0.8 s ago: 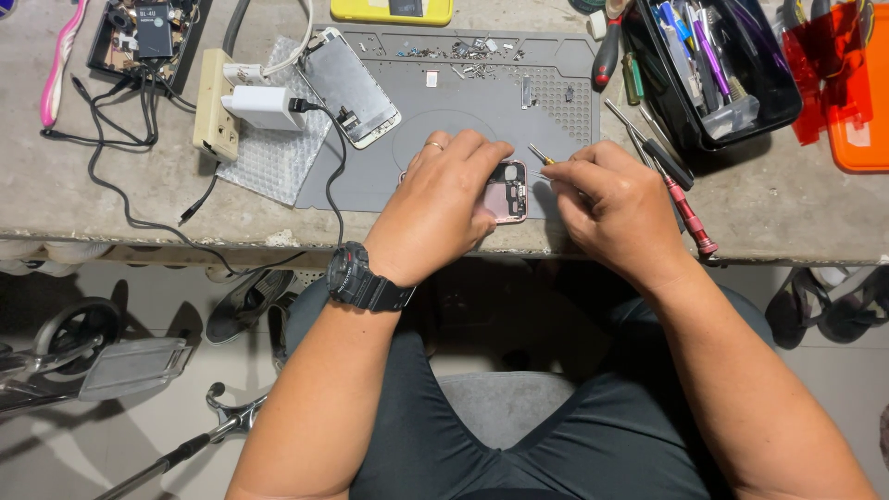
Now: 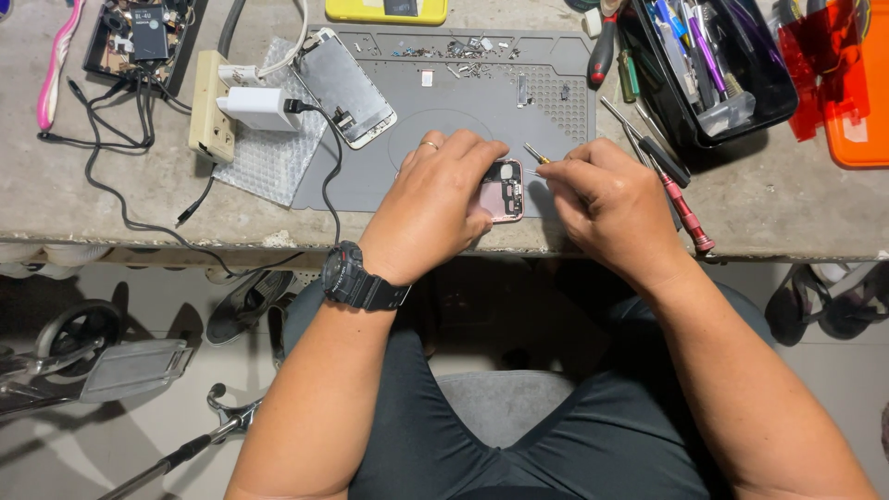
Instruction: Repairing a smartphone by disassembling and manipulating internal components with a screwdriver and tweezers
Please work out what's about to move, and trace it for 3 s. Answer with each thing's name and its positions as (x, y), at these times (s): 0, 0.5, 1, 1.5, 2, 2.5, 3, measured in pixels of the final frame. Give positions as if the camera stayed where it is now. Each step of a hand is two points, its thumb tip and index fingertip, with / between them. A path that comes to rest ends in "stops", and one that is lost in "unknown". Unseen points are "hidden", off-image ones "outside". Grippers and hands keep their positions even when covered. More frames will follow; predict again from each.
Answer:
small gold precision screwdriver: (543, 160) (539, 157) (536, 156) (531, 156) stops
left hand: (479, 223)/(497, 151) (482, 226)/(489, 171) (482, 224)/(484, 191) (483, 221)/(483, 191) (488, 221)/(478, 198) (490, 217)/(479, 201) (485, 222)/(471, 202)
right hand: (558, 181)/(541, 177) (548, 178)/(533, 176) (543, 179)/(534, 176) (540, 175)/(530, 174) (541, 177)/(530, 174) (540, 172)/(529, 174) (541, 164)/(530, 153)

